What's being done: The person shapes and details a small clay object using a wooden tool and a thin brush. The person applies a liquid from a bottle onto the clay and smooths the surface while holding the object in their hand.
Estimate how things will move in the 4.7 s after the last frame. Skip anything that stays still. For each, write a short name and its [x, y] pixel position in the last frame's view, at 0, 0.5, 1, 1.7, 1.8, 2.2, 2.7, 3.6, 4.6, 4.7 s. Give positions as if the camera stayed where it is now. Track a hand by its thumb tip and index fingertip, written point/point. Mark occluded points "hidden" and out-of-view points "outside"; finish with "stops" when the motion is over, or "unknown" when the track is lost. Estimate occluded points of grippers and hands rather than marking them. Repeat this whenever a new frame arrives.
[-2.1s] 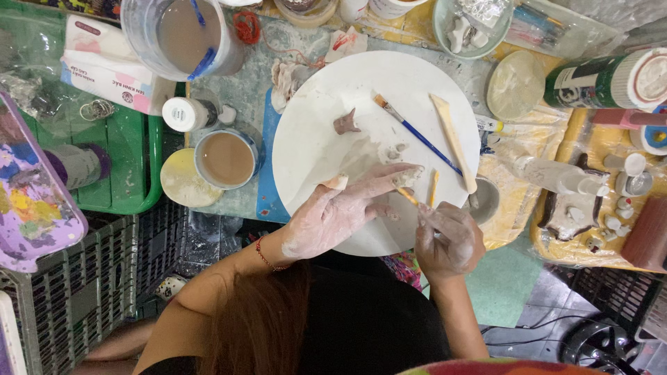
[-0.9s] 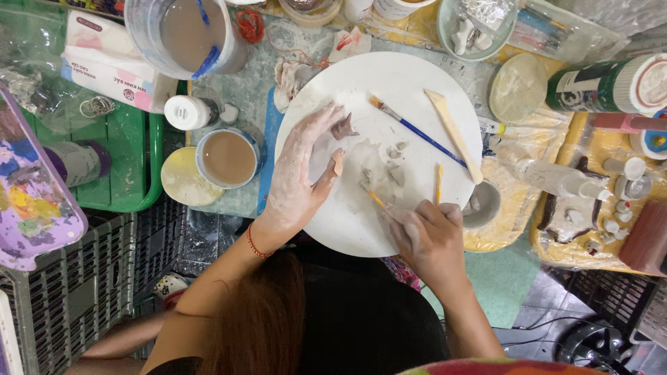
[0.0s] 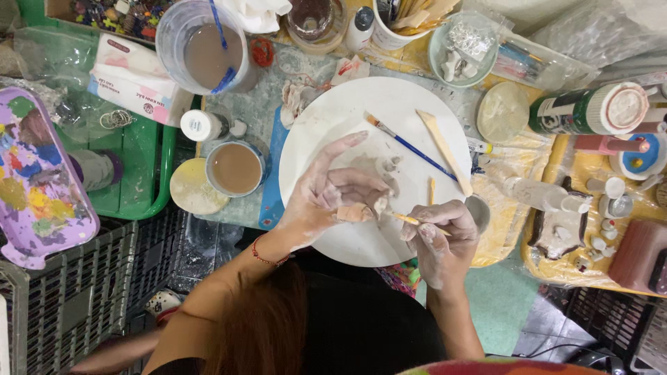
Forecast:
small brown-grey clay figure: [377, 205] [377, 212] [372, 159] [409, 103] [409, 100] [410, 98] [410, 101] [407, 111] [390, 181] [391, 181]
thin yellow wooden sculpting tool: [419, 223] [415, 224] [440, 153] [473, 62] [481, 60] [477, 53] [469, 49] [522, 53] [482, 197] [481, 198]
left hand: [367, 218]/[361, 135] [366, 225]/[372, 148] [362, 180]/[355, 126] [397, 139]/[389, 91] [397, 136]/[389, 91] [398, 134]/[390, 92] [399, 138]/[392, 93] [395, 143]/[388, 100] [384, 207]/[376, 157] [387, 206]/[376, 157]
right hand: [425, 226]/[427, 221] [414, 226]/[424, 222] [514, 162]/[510, 163] [457, 77]/[473, 52] [469, 75]/[481, 50] [466, 62]/[475, 49] [448, 60]/[464, 54] [485, 66]/[486, 65] [433, 200]/[440, 199] [431, 197]/[437, 198]

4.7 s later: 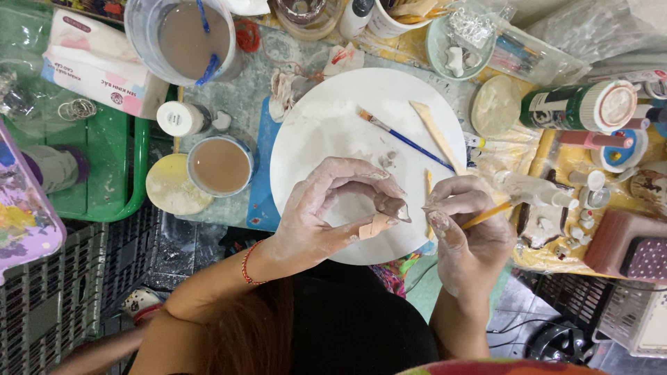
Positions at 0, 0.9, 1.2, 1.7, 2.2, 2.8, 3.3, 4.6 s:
small brown-grey clay figure: [397, 210] [335, 166] [346, 171] [371, 210] [374, 213] [379, 210] [382, 213] [448, 193]
thin yellow wooden sculpting tool: [482, 218] [386, 211] [430, 198] [464, 256] [432, 265] [429, 259] [434, 257] hidden
clear plastic spray bottle: [535, 191] [535, 191] [535, 191] [535, 191] [535, 191] [535, 191] [535, 191] [511, 193]
left hand: [387, 227]/[376, 176] [340, 182]/[313, 124] [349, 190]/[327, 124] [362, 222]/[364, 168] [362, 223]/[363, 172] [370, 221]/[367, 168] [372, 225]/[371, 171] [433, 211]/[447, 179]
right hand: [431, 215]/[435, 215] [365, 216]/[368, 202] [427, 213]/[434, 194] [482, 264]/[472, 248] [427, 265]/[427, 255] [423, 263]/[447, 249] [426, 257]/[431, 246] [509, 183]/[549, 172]

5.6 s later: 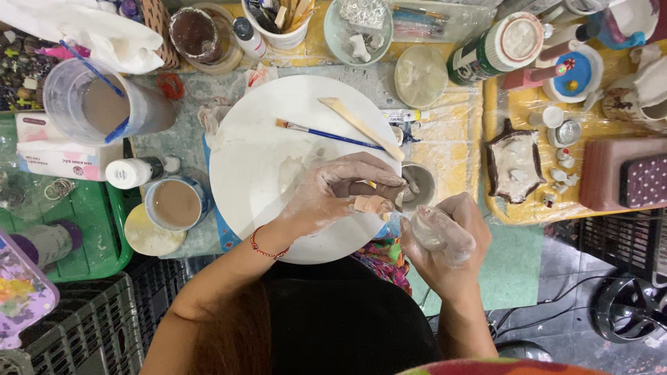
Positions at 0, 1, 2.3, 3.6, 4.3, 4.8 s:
small brown-grey clay figure: [392, 195] [392, 186] [318, 177] [364, 206] [367, 206] [361, 200]
thin yellow wooden sculpting tool: hidden hidden [489, 156] [434, 216] [450, 228] [423, 237]
clear plastic spray bottle: [428, 228] [433, 215] [467, 132] [458, 128] stops
left hand: [368, 207]/[389, 178] [375, 198]/[393, 171] [315, 192]/[317, 164] [354, 219]/[353, 173] [354, 219]/[351, 175] [352, 213]/[344, 178]
right hand: [402, 220]/[422, 205] [405, 211]/[425, 195] [446, 150]/[505, 120] [439, 225]/[417, 203] [464, 237]/[451, 211] [422, 242]/[418, 217]

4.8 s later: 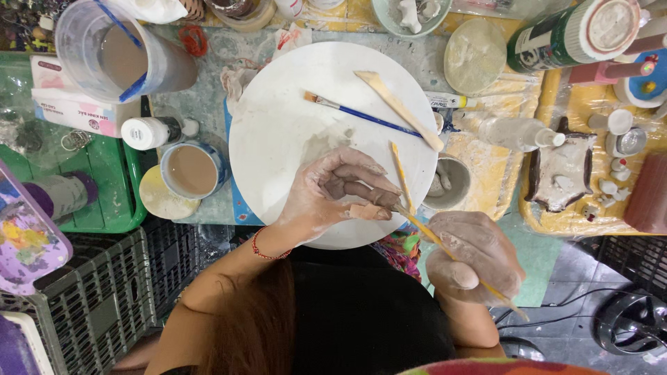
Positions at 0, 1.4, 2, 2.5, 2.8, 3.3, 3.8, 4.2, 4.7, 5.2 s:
small brown-grey clay figure: [390, 202] [309, 164] [317, 169] [327, 191] [326, 188] [329, 182] [331, 175] [336, 174] [332, 180] [309, 165]
thin yellow wooden sculpting tool: [459, 261] [350, 202] [337, 198] [400, 205] [402, 194] [409, 191] [399, 200] [405, 197] [431, 188] [380, 201]
left hand: [378, 215]/[375, 173] [313, 183]/[289, 138] [319, 186]/[299, 142] [315, 207]/[310, 153] [319, 204]/[309, 152] [326, 201]/[312, 150] [336, 193]/[308, 146] [334, 193]/[317, 142] [329, 194]/[322, 143] [308, 183]/[303, 139]
right hand: [461, 272]/[454, 234] [340, 210]/[336, 195] [330, 209]/[327, 193] [363, 202]/[366, 192] [363, 195]/[366, 184] [363, 184]/[394, 164] [358, 178]/[385, 174] [360, 178]/[388, 175] [402, 168]/[400, 162] [372, 198]/[382, 194]

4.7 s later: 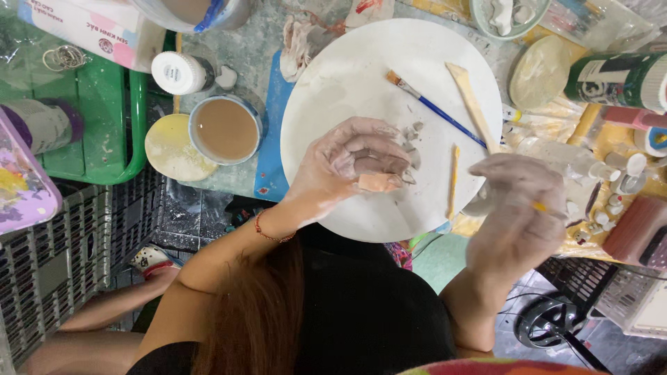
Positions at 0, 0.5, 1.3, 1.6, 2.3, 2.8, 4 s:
small brown-grey clay figure: [398, 173] [370, 151] [378, 157] [399, 177] [408, 188] [409, 194] [411, 199]
thin yellow wooden sculpting tool: [539, 207] [427, 200] [450, 210] [472, 256] [448, 256] [450, 256] [455, 251]
left hand: [392, 187]/[394, 130] [365, 170]/[368, 121] [374, 179]/[376, 130] [392, 202]/[384, 152] [396, 209]/[391, 149] [395, 213]/[392, 155] [395, 221]/[384, 169]
right hand: [510, 181]/[501, 174] [419, 196]/[430, 194] [475, 213]/[466, 209] [485, 268]/[516, 256] [432, 260]/[466, 263] [434, 256]/[445, 247] [461, 270]/[488, 244]

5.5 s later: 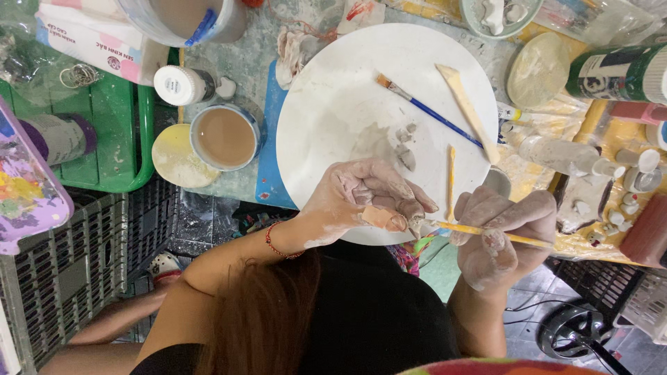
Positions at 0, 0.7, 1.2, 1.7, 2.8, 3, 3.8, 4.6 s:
small brown-grey clay figure: [416, 221] [417, 226] [419, 226] [416, 208] [415, 200] [413, 198] [415, 202] [421, 196]
thin yellow wooden sculpting tool: [488, 233] [492, 241] [499, 243] [489, 274] [463, 266] [446, 262] [465, 263] [459, 259]
left hand: [398, 226]/[406, 196] [395, 229]/[402, 200] [397, 231]/[405, 204] [397, 225]/[392, 193] [403, 219]/[386, 185] [403, 215]/[383, 183] [402, 218]/[388, 181] [401, 210]/[402, 182]
right hand: [491, 231]/[501, 224] [492, 234]/[504, 231] [498, 235]/[509, 232] [491, 270]/[497, 261] [439, 255]/[455, 255] [432, 259]/[441, 253] [469, 259]/[491, 255] [455, 258]/[453, 248]

